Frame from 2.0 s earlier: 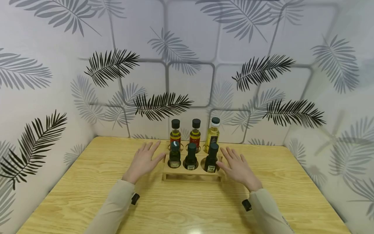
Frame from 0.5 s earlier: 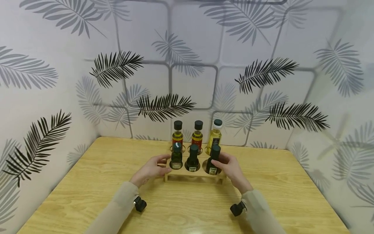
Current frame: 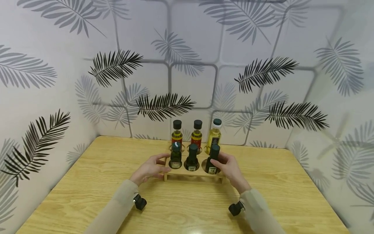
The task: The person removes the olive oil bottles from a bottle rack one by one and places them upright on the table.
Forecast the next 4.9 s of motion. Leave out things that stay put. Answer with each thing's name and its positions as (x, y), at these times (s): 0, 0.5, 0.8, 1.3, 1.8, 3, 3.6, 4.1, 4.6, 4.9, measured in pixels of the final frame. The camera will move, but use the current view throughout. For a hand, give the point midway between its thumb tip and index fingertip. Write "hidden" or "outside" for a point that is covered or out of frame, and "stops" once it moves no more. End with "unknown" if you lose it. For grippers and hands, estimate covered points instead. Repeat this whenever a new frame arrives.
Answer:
small dark olive oil bottle with white label: (213, 160) (214, 159) (215, 157) (220, 152) (227, 147) (238, 147) stops
right hand: (210, 153) (211, 152) (213, 150) (217, 145) (223, 140) (234, 139) stops

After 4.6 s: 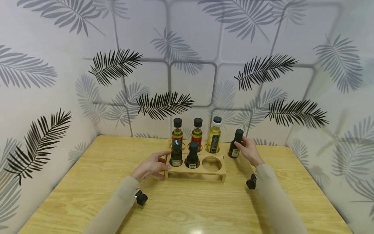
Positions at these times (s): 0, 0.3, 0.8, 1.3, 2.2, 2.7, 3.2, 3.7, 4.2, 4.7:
right hand: (232, 138) (233, 137) (237, 138) (228, 145) (213, 147) (204, 151) (196, 151) stops

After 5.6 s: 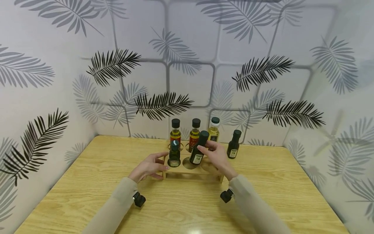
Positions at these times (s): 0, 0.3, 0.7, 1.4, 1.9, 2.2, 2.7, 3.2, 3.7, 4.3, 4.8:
small dark olive oil bottle with white label: (199, 148) (206, 146) (219, 144) (232, 145) (235, 147) (238, 148) (242, 150) (244, 150) (247, 149) (250, 146) (250, 146)
right hand: (199, 143) (205, 142) (216, 139) (228, 138) (231, 140) (234, 140) (239, 141) (241, 141) (244, 140) stops

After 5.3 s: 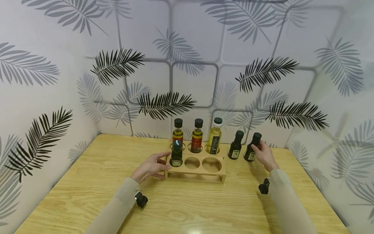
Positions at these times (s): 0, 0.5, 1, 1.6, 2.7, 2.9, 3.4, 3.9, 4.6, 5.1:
right hand: (249, 140) (253, 140) (246, 146) (225, 150) (195, 154) (191, 153) (183, 152) (179, 150) stops

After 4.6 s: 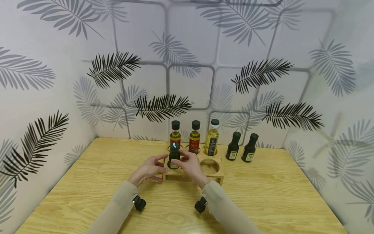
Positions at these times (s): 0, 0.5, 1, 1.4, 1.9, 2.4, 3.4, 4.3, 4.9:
green olive oil bottle with blue-marked cap: (174, 156) (175, 155) (177, 153) (180, 151) (190, 151) (203, 149) (224, 147) (236, 148) (244, 151)
right hand: (176, 151) (177, 149) (178, 146) (182, 144) (193, 143) (206, 141) (226, 139) (236, 141) (243, 144)

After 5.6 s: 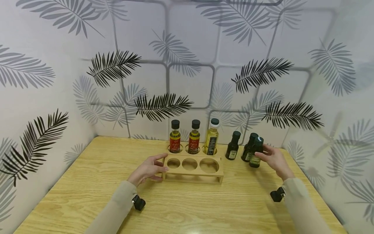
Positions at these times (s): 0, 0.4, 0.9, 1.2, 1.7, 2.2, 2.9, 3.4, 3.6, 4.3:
green olive oil bottle with blue-marked cap: (257, 153) (260, 153) (265, 152) (267, 151) stops
right hand: (253, 145) (256, 145) (260, 144) (262, 143) (265, 143) (266, 143) (265, 141) (267, 141) (269, 141) (259, 143)

